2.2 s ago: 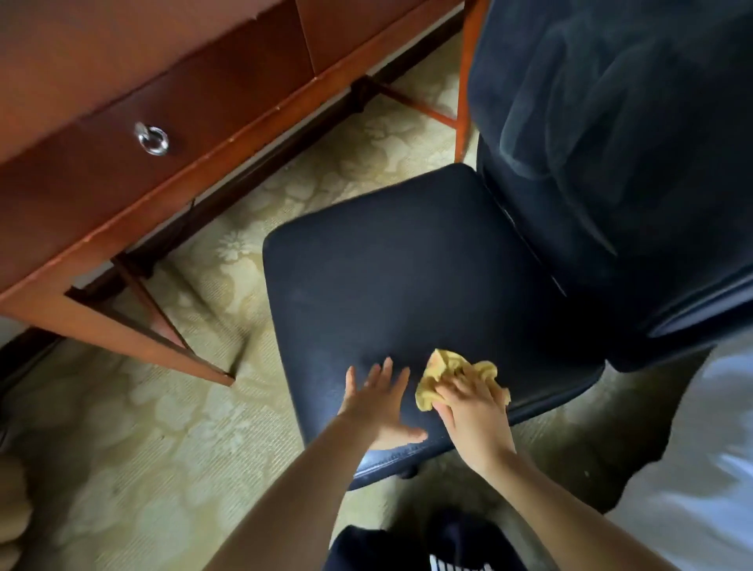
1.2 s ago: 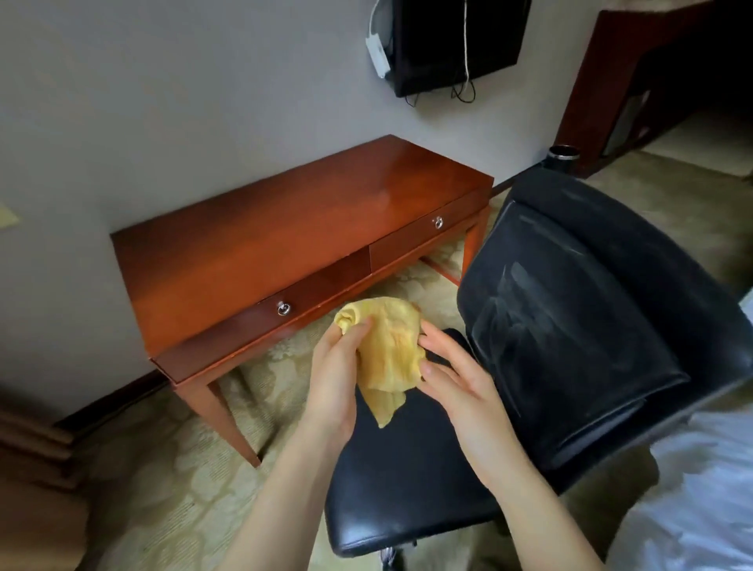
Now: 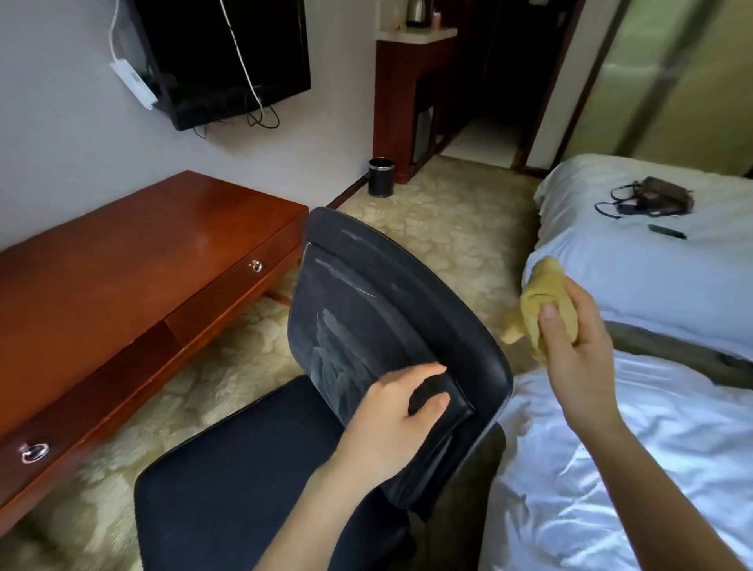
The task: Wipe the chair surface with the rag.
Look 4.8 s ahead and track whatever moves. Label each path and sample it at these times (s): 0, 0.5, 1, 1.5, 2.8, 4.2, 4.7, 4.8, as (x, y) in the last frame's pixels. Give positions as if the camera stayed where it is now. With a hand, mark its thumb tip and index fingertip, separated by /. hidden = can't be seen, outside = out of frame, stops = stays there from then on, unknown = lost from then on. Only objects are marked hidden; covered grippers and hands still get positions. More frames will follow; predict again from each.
yellow rag: (546, 306) (446, 310) (366, 244) (417, 283) (433, 279) (165, 244) outside outside
black leather swivel chair: (359, 394) (367, 370) (378, 343) (386, 353) (359, 357) (138, 377) (49, 445) (45, 458)
left hand: (445, 393)/(450, 360) (460, 416)/(481, 363) (477, 361)/(478, 327) (467, 360)/(476, 322) (381, 375)/(376, 332) outside outside outside
right hand: (539, 302)/(550, 275) (449, 331)/(432, 320) (364, 252)/(355, 245) (421, 294)/(405, 291) (439, 289)/(430, 279) (134, 256)/(135, 238) outside outside

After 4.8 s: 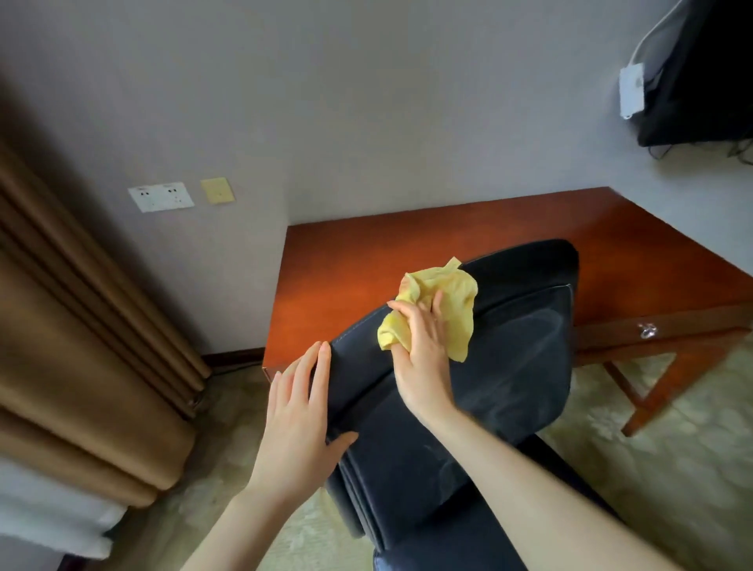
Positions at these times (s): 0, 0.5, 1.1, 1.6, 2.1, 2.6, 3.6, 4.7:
yellow rag: (433, 308) (357, 459) (378, 476) (405, 286) (385, 370) outside (296, 526) (338, 466)
black leather swivel chair: (465, 436) (489, 518) outside (424, 559) outside outside outside outside
left hand: (349, 459)/(326, 357) outside/(276, 460) outside/(298, 493) (350, 563)/(313, 449) (290, 500)/(305, 436) (233, 558)/(232, 512) outside outside
right hand: (397, 339)/(387, 303) (331, 520)/(302, 450) (337, 503)/(357, 414) (399, 287)/(404, 249) (358, 380)/(359, 323) outside outside/(200, 541) (304, 504)/(255, 443)

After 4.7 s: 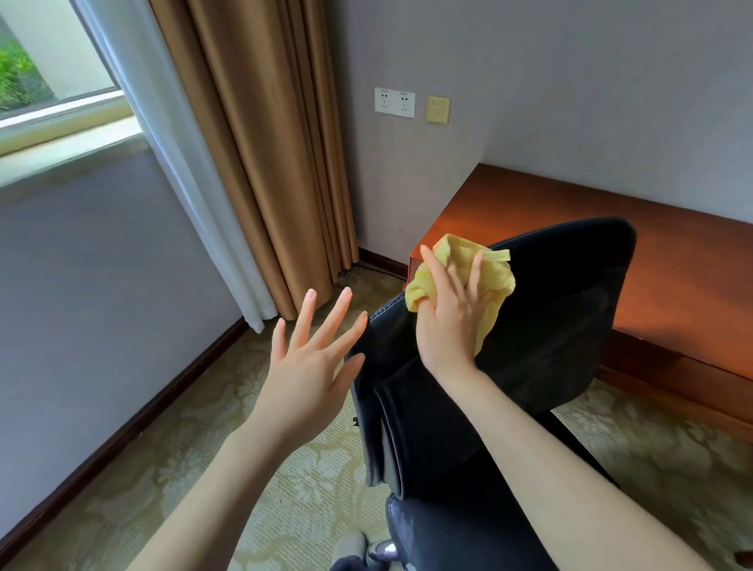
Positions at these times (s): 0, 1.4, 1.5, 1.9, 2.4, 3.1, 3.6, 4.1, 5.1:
yellow rag: (464, 286) (592, 294) (602, 292) (525, 319) (479, 344) (619, 299) (554, 329) (505, 340) (507, 304)
black leather swivel chair: (488, 400) (502, 374) (502, 368) (503, 371) (512, 372) (508, 369) (515, 371) (515, 380) (512, 362)
left hand: (357, 349)/(365, 306) (452, 316)/(494, 287) (450, 314)/(493, 284) (470, 310)/(490, 288) (469, 314)/(487, 291) (465, 314)/(485, 290) (464, 314)/(485, 288) (469, 318)/(485, 291) (460, 310)/(492, 265)
right hand: (432, 295)/(426, 241) (587, 282)/(617, 254) (603, 277)/(632, 257) (492, 327)/(524, 290) (458, 363)/(468, 319) (618, 285)/(647, 273) (527, 328)/(565, 300) (501, 363)/(493, 325) (490, 309)/(500, 273)

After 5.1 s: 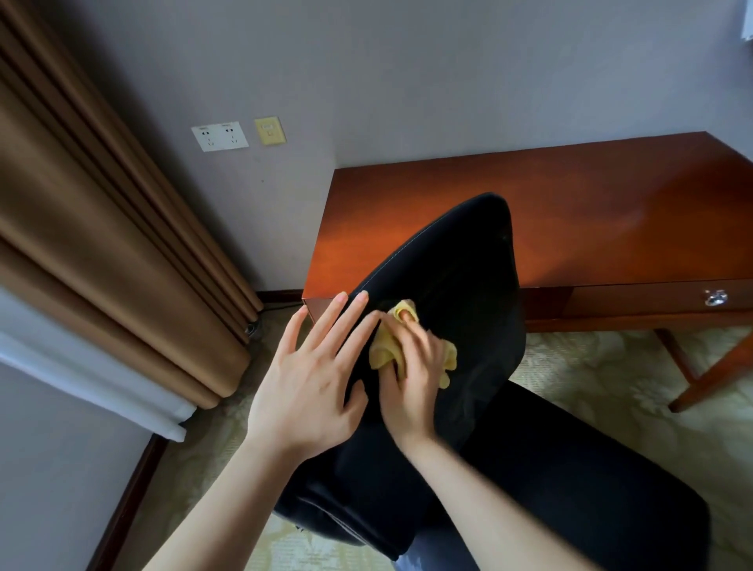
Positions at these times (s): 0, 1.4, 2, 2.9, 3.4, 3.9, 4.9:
yellow rag: (406, 343) (422, 315) (402, 372) (379, 374) (372, 356) (395, 308) (527, 306)
black leather swivel chair: (435, 418) (430, 425) (437, 439) (425, 397) (420, 355) (478, 351) (617, 369)
left hand: (357, 384)/(371, 313) (353, 394)/(371, 323) (351, 397)/(369, 335) (381, 327)/(409, 283) (395, 283)/(426, 263) (354, 365)/(355, 314) (555, 393)/(532, 351)
right hand: (391, 356)/(384, 313) (410, 329)/(423, 306) (414, 381)/(403, 366) (377, 387)/(374, 358) (366, 357)/(347, 353) (410, 315)/(387, 302) (545, 313)/(529, 314)

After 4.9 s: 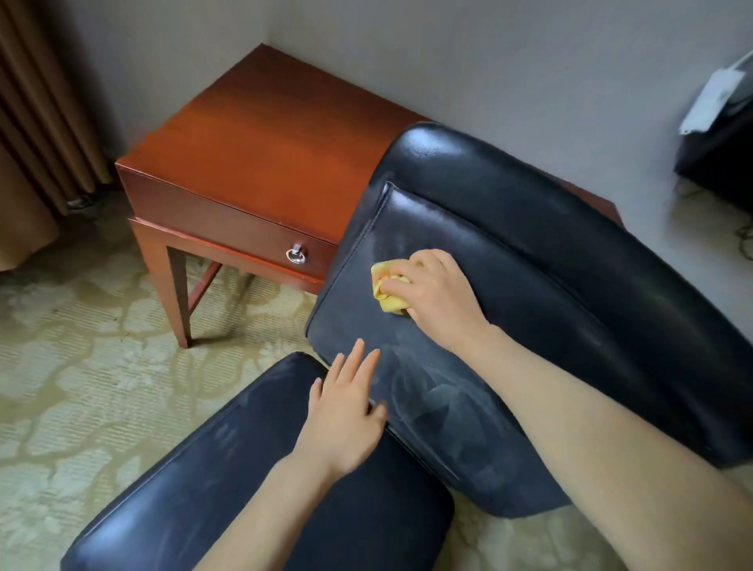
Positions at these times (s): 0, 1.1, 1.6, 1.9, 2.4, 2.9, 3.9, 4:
yellow rag: (394, 285) (490, 298) (549, 425) (542, 337) (406, 270) (493, 403) (533, 240) (487, 238)
black leather swivel chair: (453, 389) (438, 364) (427, 362) (429, 358) (431, 363) (423, 360) (435, 359) (424, 362)
left hand: (378, 395)/(375, 339) (432, 387)/(443, 319) (415, 384)/(442, 318) (429, 389)/(442, 312) (409, 406)/(419, 336) (389, 418)/(384, 350) (458, 414)/(461, 342) (444, 412)/(444, 342)
right hand: (411, 301)/(392, 295) (504, 300)/(486, 300) (550, 419)/(534, 439) (555, 328)/(533, 337) (417, 272)/(404, 275) (504, 430)/(499, 433) (548, 247)/(528, 237) (506, 243)/(484, 233)

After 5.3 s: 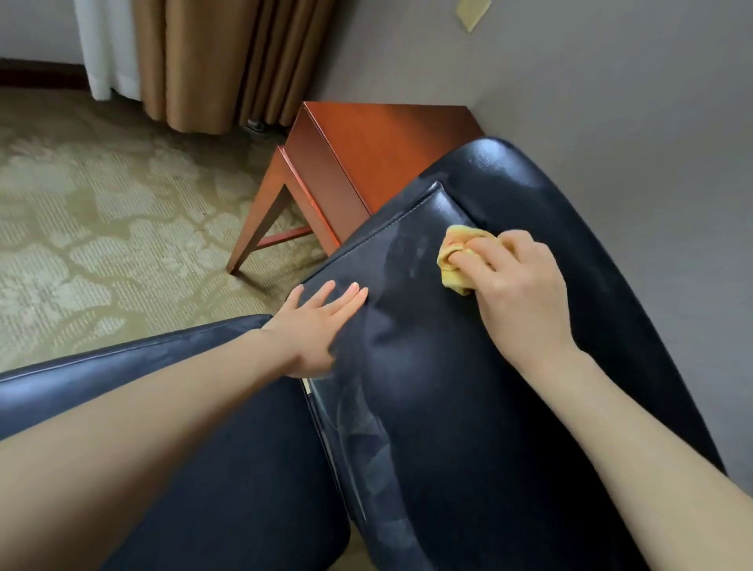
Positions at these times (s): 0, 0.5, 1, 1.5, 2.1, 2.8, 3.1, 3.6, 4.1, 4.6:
yellow rag: (464, 258) (368, 273) (427, 383) (441, 233) (332, 262) (409, 430) (472, 332) (372, 334) (397, 524) (466, 417)
left hand: (330, 347)/(363, 284) (294, 334)/(328, 283) (338, 319)/(379, 257) (329, 329)/(371, 266) (239, 343)/(274, 279) (333, 361)/(370, 295) (339, 374)/(381, 311) (297, 321)/(324, 281) (356, 385)/(398, 319) (364, 378)/(404, 319)
right hand: (488, 261)/(466, 260) (374, 285)/(360, 284) (455, 385)/(439, 400) (465, 241)/(438, 229) (326, 264)/(317, 258) (423, 433)/(412, 445) (491, 333)/(469, 330) (376, 348)/(363, 346) (406, 536)/(404, 537) (492, 417)/(469, 425)

